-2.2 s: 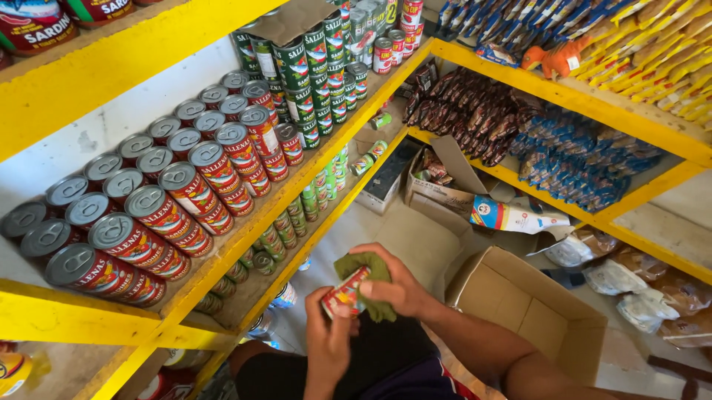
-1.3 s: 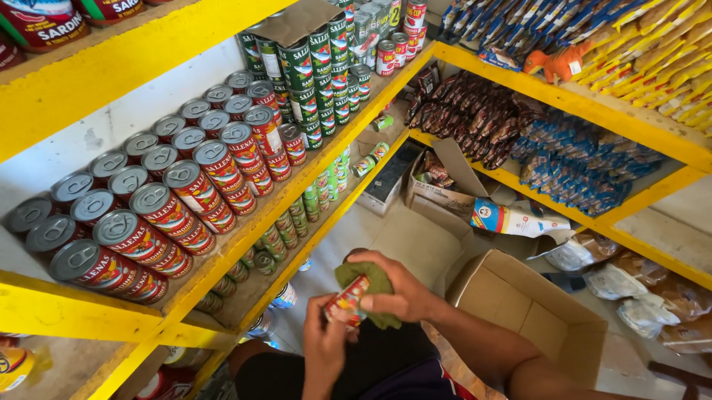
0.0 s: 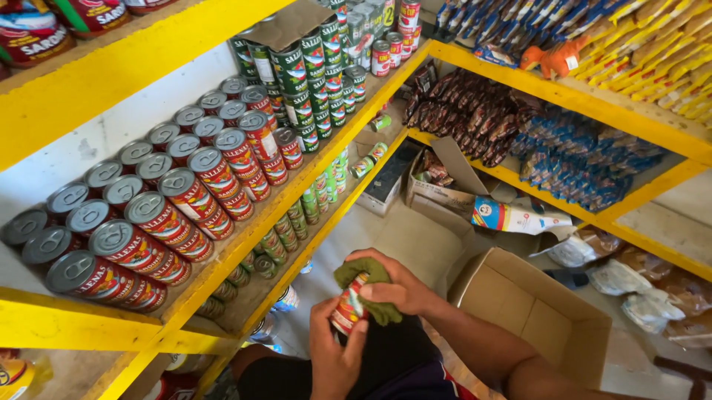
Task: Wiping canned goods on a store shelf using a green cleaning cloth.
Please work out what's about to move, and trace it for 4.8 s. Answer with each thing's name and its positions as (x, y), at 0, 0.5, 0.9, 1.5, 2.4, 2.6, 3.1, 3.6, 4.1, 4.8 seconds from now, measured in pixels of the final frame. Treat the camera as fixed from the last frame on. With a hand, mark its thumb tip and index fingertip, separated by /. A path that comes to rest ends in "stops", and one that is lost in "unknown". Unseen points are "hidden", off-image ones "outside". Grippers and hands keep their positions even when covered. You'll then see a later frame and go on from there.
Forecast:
red sardine can: (352, 304) (352, 302) (362, 308) (337, 295) (350, 300) (356, 298) (341, 321) (328, 322) (324, 329) (289, 331)
green cleaning cloth: (372, 283) (372, 280) (372, 266) (376, 260) (379, 294) (384, 289) (357, 313) (349, 318) (340, 331) (352, 283)
left hand: (363, 325)/(338, 299) (355, 322)/(343, 300) (362, 331)/(353, 305) (358, 316)/(323, 286) (371, 316)/(326, 290) (356, 328)/(339, 293) (317, 310)/(344, 323) (301, 323)/(320, 313) (300, 318)/(328, 316) (247, 349)/(268, 330)
right hand: (368, 292)/(348, 262) (367, 292)/(348, 261) (378, 263)/(352, 246) (403, 234)/(360, 232) (378, 318)/(369, 259) (383, 294)/(367, 255) (357, 354)/(344, 280) (354, 296)/(329, 281) (333, 358)/(322, 294) (371, 238)/(316, 261)

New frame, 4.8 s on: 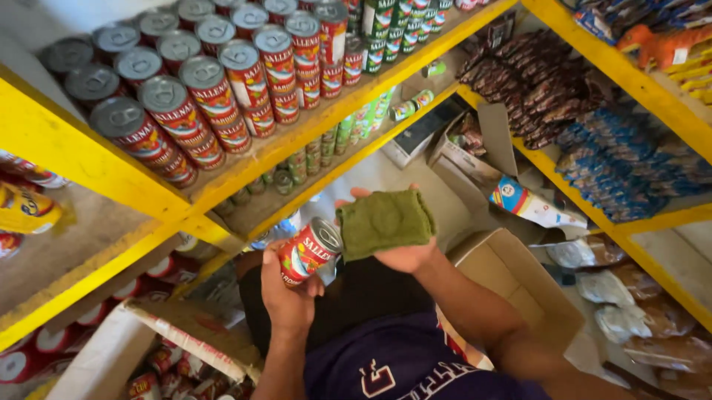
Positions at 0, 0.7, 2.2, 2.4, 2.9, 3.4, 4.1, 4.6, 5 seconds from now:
red sardine can: (308, 251) (348, 252) (351, 260) (353, 257) (356, 256) (359, 257) (341, 259) (352, 268) (349, 276)
green cleaning cloth: (385, 222) (366, 240) (378, 245) (382, 242) (383, 238) (383, 226) (377, 259) (381, 262) (380, 275)
left hand: (265, 255)/(287, 244) (328, 252)/(334, 247) (344, 263)/(336, 252) (342, 263)/(337, 247) (363, 274)/(340, 251) (364, 274)/(348, 258) (338, 271)/(348, 244) (329, 258)/(346, 256) (324, 254)/(349, 264)
right hand: (416, 183)/(354, 191) (372, 233)/(354, 195) (374, 251)/(364, 227) (377, 260)/(370, 226) (379, 244)/(366, 221) (387, 226)/(376, 207) (358, 290)/(372, 243) (369, 285)/(372, 241) (365, 304)/(370, 260)

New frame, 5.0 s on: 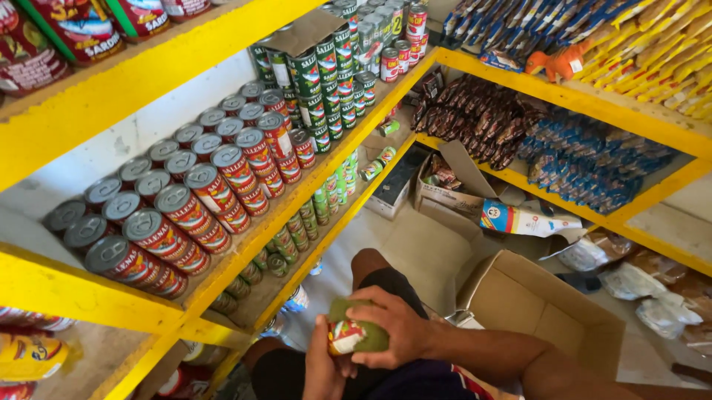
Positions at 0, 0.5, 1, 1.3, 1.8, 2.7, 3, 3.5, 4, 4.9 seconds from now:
red sardine can: (346, 336) (311, 327) (338, 353) (325, 341) (333, 333) (349, 347) (318, 334) (337, 339) (338, 361) (344, 335)
green cleaning cloth: (364, 326) (346, 324) (362, 327) (354, 322) (361, 310) (356, 303) (345, 320) (357, 318) (354, 335) (367, 315)
left hand: (316, 321)/(344, 324) (281, 324)/(311, 302) (330, 350)/(340, 331) (330, 346)/(318, 336) (331, 344)/(321, 327) (331, 341)/(355, 335) (328, 348)/(321, 321) (316, 339)/(338, 331) (320, 344)/(335, 333) (336, 347)/(326, 330)
right hand: (358, 358)/(350, 314) (338, 355)/(333, 307) (365, 359)/(342, 321) (345, 331)/(334, 313) (354, 330)/(346, 303) (354, 320)/(341, 293) (343, 354)/(323, 304) (359, 342)/(339, 307) (356, 381)/(334, 334) (358, 332)/(345, 298)

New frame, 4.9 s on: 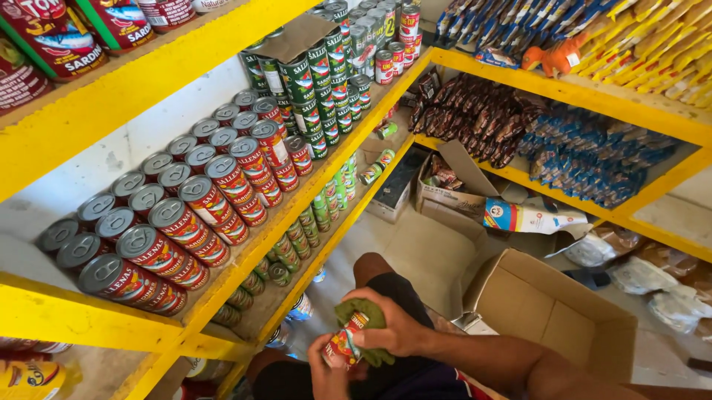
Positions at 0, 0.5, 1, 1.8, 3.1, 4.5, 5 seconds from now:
red sardine can: (347, 341) (350, 334) (353, 338) (360, 346) (334, 336) (328, 331) (325, 336)
green cleaning cloth: (367, 322) (369, 313) (369, 315) (366, 313) (353, 322) (353, 295) (323, 318)
left hand: (339, 353)/(329, 336) (360, 356)/(336, 333) (356, 356)/(334, 337) (357, 356)/(357, 341) (333, 345)/(317, 335) (301, 334)/(338, 312) (319, 334)/(334, 321)
right hand: (359, 339)/(344, 305) (363, 326)/(346, 297) (365, 334)/(347, 300) (363, 333)/(343, 299) (344, 331)/(331, 314) (347, 309)/(336, 272) (320, 324)/(312, 281)

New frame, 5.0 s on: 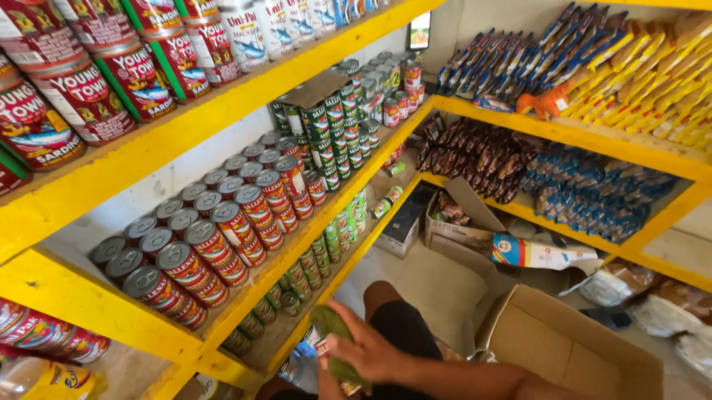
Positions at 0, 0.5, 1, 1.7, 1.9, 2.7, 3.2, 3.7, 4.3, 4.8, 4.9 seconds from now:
red sardine can: (337, 364) (343, 374) (357, 368) (331, 369) (345, 382) (347, 372) (356, 364) (350, 356) (320, 348) (343, 382) (347, 376)
green cleaning cloth: (336, 339) (352, 352) (365, 339) (346, 361) (345, 344) (360, 342) (365, 335) (364, 320) (340, 347) (356, 352) (360, 348)
left hand: (331, 362)/(346, 350) (346, 371)/(330, 363) (365, 378)/(342, 359) (344, 366)/(329, 358) (342, 374)/(347, 354) (324, 369)/(348, 355) (329, 371)/(363, 355) (339, 363)/(350, 348) (331, 357)/(323, 351) (324, 373)/(338, 358) (323, 371)/(336, 355)
right hand: (333, 344)/(326, 304) (354, 377)/(327, 344) (356, 337)/(343, 331) (342, 367)/(336, 324) (338, 343)/(328, 312) (353, 356)/(337, 334) (363, 346)/(344, 324) (358, 333)/(356, 293) (338, 354)/(340, 307) (356, 377)/(327, 338) (354, 369)/(334, 334)

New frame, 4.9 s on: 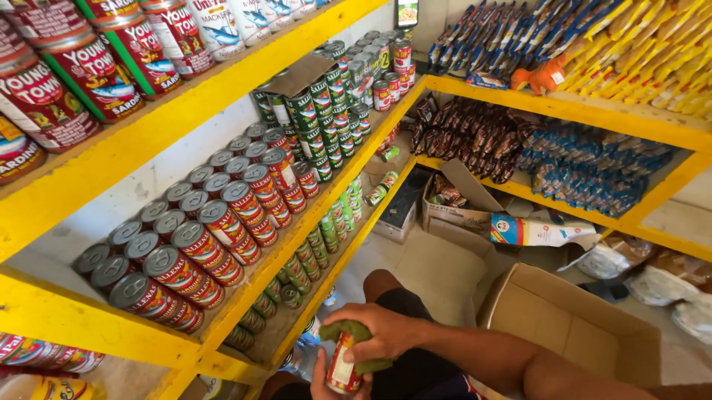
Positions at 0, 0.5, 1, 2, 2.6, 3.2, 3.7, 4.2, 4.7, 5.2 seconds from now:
red sardine can: (346, 362) (352, 341) (355, 352) (359, 358) (359, 353) (361, 371) (339, 357) (338, 351) (348, 364) (346, 353)
green cleaning cloth: (355, 337) (365, 319) (364, 327) (363, 330) (362, 327) (357, 338) (363, 313) (355, 335) (358, 337) (360, 329)
left hand: (322, 359)/(335, 343) (355, 364)/(343, 343) (355, 362)/(345, 345) (346, 360)/(358, 348) (332, 359)/(358, 343) (344, 366)/(367, 350) (332, 362)/(333, 335) (332, 360)/(339, 340) (330, 349)/(360, 349) (338, 359)/(337, 354)
right hand: (349, 358)/(328, 324) (358, 327)/(341, 307) (358, 340)/(341, 316) (359, 351)/(340, 323) (357, 347)/(336, 318) (354, 357)/(331, 332) (359, 302)/(345, 287) (352, 360)/(342, 321) (364, 373)/(338, 320) (359, 368)/(343, 316)

